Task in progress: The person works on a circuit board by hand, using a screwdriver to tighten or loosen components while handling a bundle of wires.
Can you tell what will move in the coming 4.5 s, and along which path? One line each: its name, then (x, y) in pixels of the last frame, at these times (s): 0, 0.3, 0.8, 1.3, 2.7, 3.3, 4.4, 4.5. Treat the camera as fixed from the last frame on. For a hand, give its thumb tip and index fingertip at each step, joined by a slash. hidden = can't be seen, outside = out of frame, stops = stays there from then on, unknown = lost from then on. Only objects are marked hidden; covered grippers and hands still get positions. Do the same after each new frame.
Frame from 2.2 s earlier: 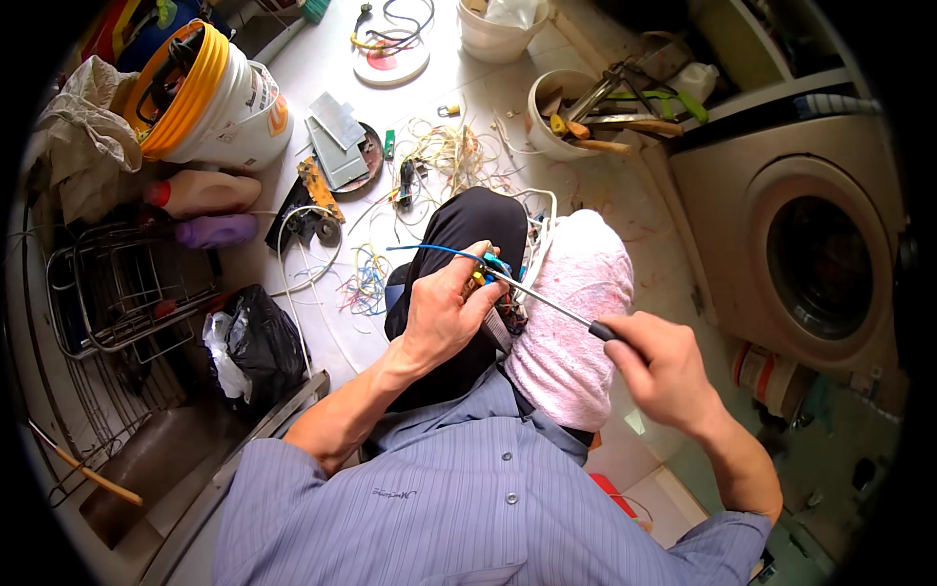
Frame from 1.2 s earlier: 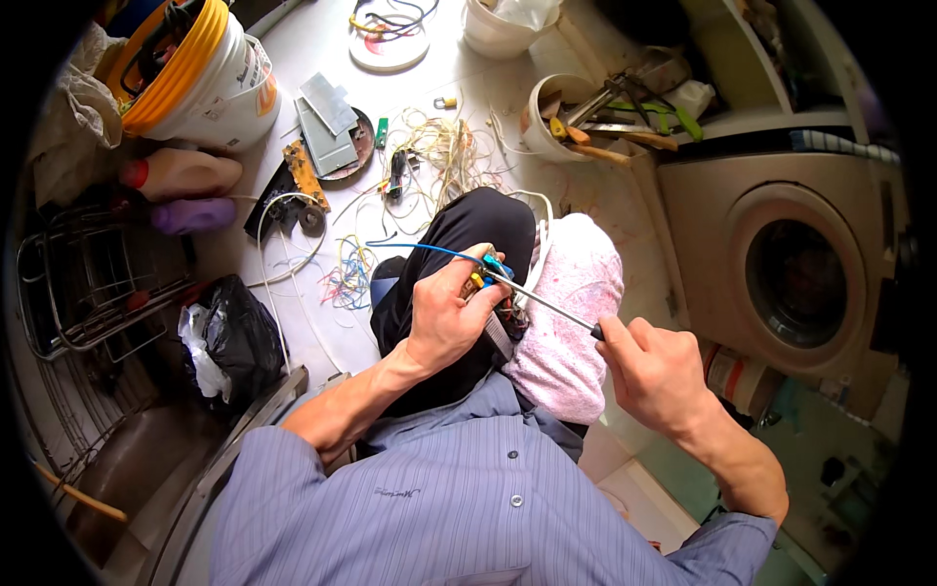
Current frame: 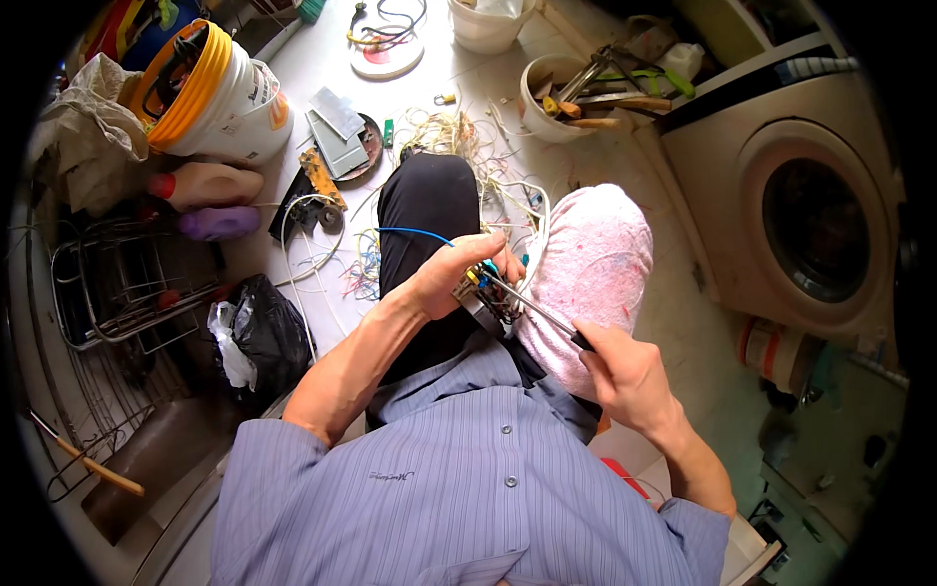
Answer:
black-handled screwdriver: (559, 325) (555, 333) (556, 344) (550, 351) (539, 319) (550, 301) (572, 286) (572, 288)
circuit board with heatsink and wires: (488, 296) (487, 298) (485, 297) (484, 307) (468, 290) (479, 293) stops
left hand: (495, 236)/(502, 272) (483, 221)/(501, 271) (483, 221)/(503, 286) (501, 250)/(495, 291) (486, 248)/(481, 283) (485, 219)/(482, 261) (470, 202)/(483, 257) (470, 202)/(483, 257)
right hand: (592, 356)/(581, 326) (582, 365)/(573, 333) (591, 369)/(563, 351) (577, 376)/(563, 353) (592, 360)/(561, 314) (593, 314)/(586, 292) (625, 278)/(653, 254) (621, 281)/(651, 255)

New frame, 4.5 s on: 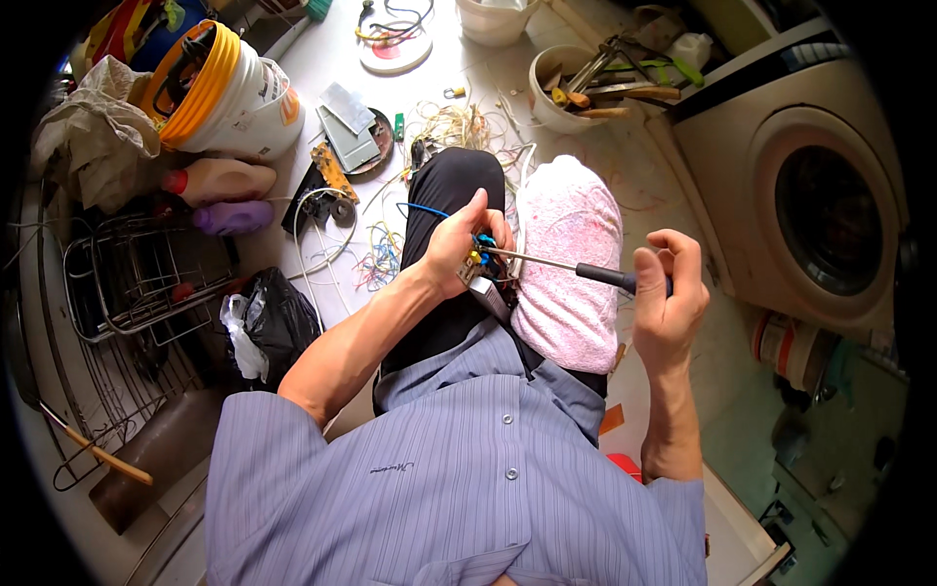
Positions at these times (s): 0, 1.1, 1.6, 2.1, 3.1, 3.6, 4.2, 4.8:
blue wire: (426, 208) (430, 213) (428, 214) (420, 208) (400, 214) stops
left hand: (479, 189)/(492, 243) (472, 184)/(500, 239) (469, 185)/(506, 240) (467, 187)/(510, 249) (473, 205)/(503, 261) (464, 192)/(486, 259) (453, 190)/(481, 252) (451, 190)/(492, 248)
right hand: (629, 262)/(659, 236) (626, 298)/(644, 272) (628, 306)/(654, 260) (630, 301)/(652, 270) (642, 287)/(652, 258) (630, 285)/(639, 260) (630, 291)/(641, 256) (635, 294)/(637, 259)

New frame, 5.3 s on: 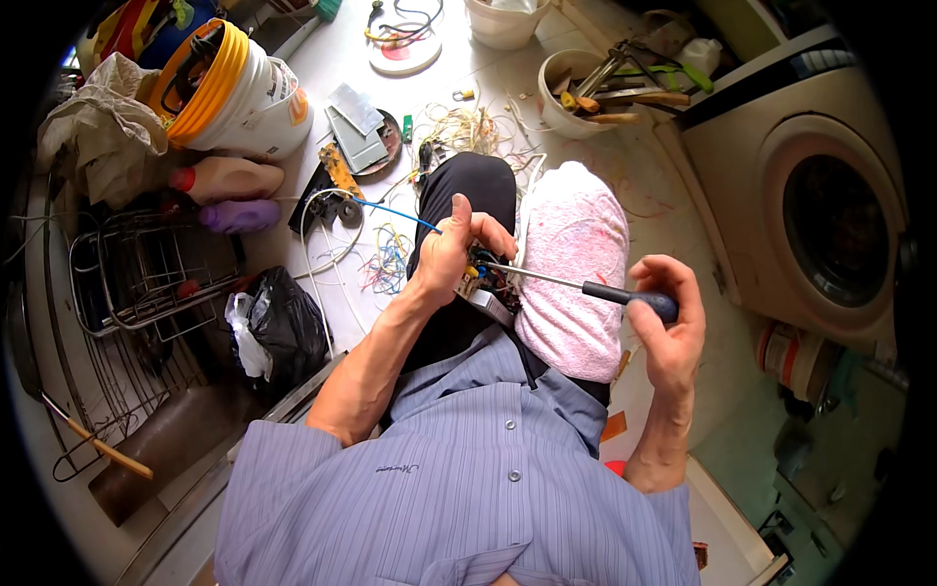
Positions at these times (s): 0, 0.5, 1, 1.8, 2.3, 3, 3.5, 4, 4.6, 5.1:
black-handled screwdriver: (584, 287) (586, 283) (558, 288) (599, 226) (588, 179) (680, 212) (635, 217) (601, 216) (534, 154) (542, 170)
circuit board with heatsink and wires: (488, 284) (488, 283) (490, 287) (497, 282) (509, 286) (478, 255) (426, 142) (461, 146) (501, 203) (508, 207)
blue wire: (401, 214) (402, 213) (381, 203) (451, 203) (569, 204) (662, 217) (623, 203) (468, 252) stops
left hand: (455, 194)/(495, 254) (455, 193)/(498, 254) (424, 176)/(473, 234) (514, 225)/(503, 232) (528, 262)/(515, 232) (474, 226)/(468, 203) (402, 111)/(393, 99) (412, 111)/(417, 103) (472, 178)/(482, 152) (482, 194)/(494, 163)
right hand: (644, 291)/(643, 261) (640, 298)/(650, 260) (611, 288)/(609, 272) (568, 269)/(566, 257) (558, 223)/(558, 213) (650, 239)/(650, 241) (608, 240)/(609, 244) (580, 232)/(579, 230) (531, 192)/(530, 173) (535, 200)/(531, 187)

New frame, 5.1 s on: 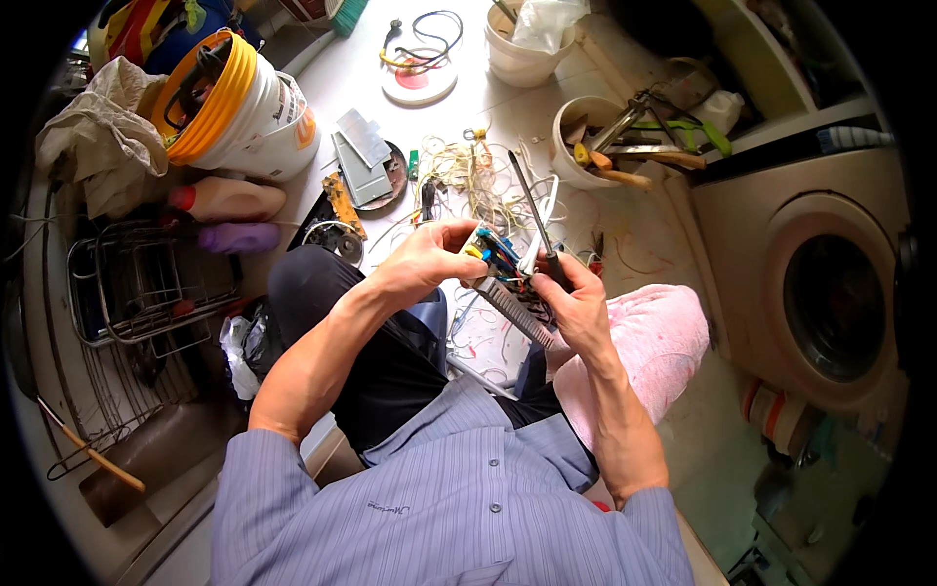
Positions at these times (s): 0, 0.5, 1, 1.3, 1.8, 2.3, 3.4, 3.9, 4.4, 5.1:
black-handled screwdriver: (546, 243) (552, 239) (545, 239) (545, 242) (541, 241) (542, 232) (554, 233) (559, 231) (571, 262) (597, 241)
left hand: (482, 272)/(498, 233) (491, 258)/(503, 250) (482, 235)/(496, 234) (483, 231)/(496, 227) (510, 256)/(524, 249) (511, 278)/(534, 256) (520, 273)/(539, 269) (517, 280)/(531, 275) (511, 270)/(525, 265) (498, 244)/(527, 245)
right hand: (535, 275)/(534, 259) (544, 275)/(545, 263) (539, 282)/(536, 272) (537, 281)/(533, 270) (551, 277)/(548, 265) (529, 266)/(532, 267) (537, 267)/(537, 279) (544, 269)/(545, 278) (538, 282)/(545, 286) (569, 274)/(565, 281)

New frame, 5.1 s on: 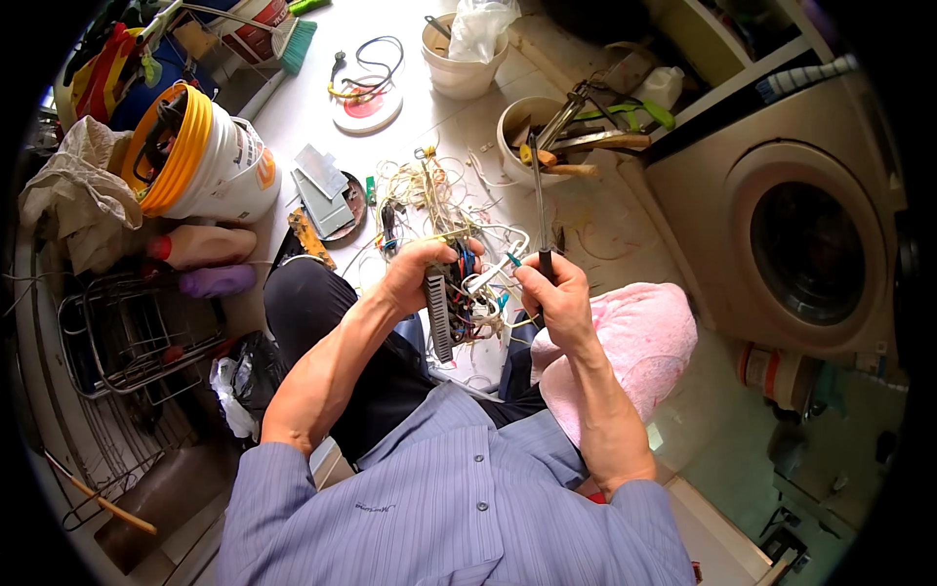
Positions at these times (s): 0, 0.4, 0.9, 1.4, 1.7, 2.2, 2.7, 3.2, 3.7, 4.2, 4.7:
black-handled screwdriver: (543, 234) (533, 240) (511, 255) (509, 251) (527, 234) (517, 239) (505, 235) (512, 231) (516, 226) (550, 241) (521, 222)
left hand: (450, 252)/(480, 249) (456, 256)/(487, 248) (467, 254)/(490, 247) (465, 254)/(491, 250) (462, 252)/(490, 248) (470, 265)/(495, 251) (473, 270)/(498, 258) (475, 266)/(493, 255) (482, 266)/(493, 260) (446, 263)/(468, 254) (445, 255)/(475, 242)
right hand: (520, 270)/(518, 277) (510, 275)/(513, 274) (502, 276)/(510, 277) (498, 276)/(504, 275) (501, 264)/(505, 268) (498, 270)/(498, 270) (500, 265)/(504, 276) (495, 264)/(496, 274) (498, 261)/(502, 268) (516, 267)/(521, 275) (498, 257)/(499, 259)

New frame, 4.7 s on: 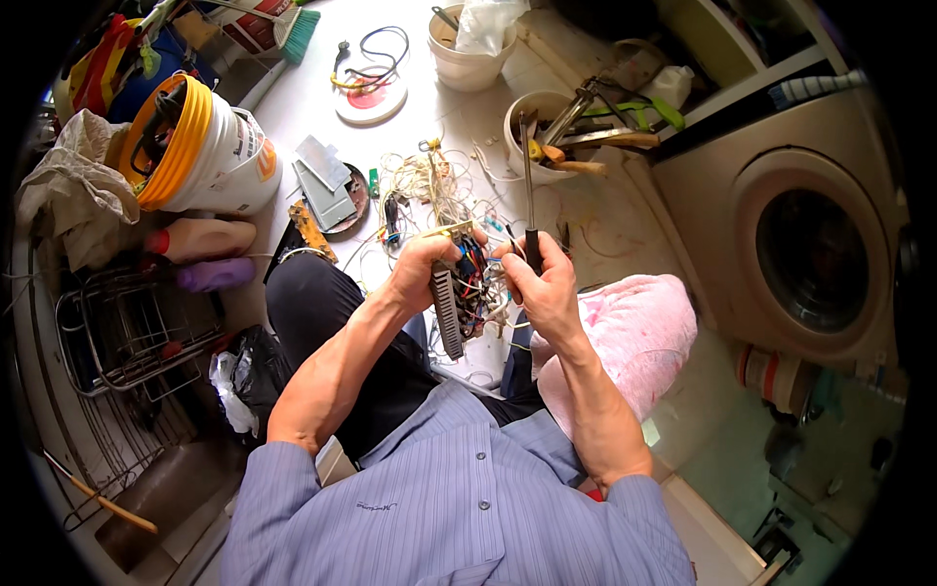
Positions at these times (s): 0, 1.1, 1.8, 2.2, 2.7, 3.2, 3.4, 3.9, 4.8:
black-handled screwdriver: (530, 221) (525, 216) (486, 258) (538, 222) (494, 226) (513, 221) (491, 234) (517, 221) (507, 227)
left hand: (451, 253)/(481, 240) (468, 264)/(489, 245) (450, 252)/(472, 241) (452, 248)/(479, 234) (462, 254)/(482, 239) (466, 259)/(485, 241) (462, 258)/(481, 239) (464, 258)/(483, 240) (455, 253)/(479, 239)
right hand: (505, 256)/(507, 259) (497, 257)/(507, 251) (461, 280)/(473, 273) (508, 254)/(511, 250) (479, 265)/(490, 259) (494, 257)/(494, 262) (484, 265)/(484, 279) (494, 254)/(495, 254) (482, 271)/(498, 260)

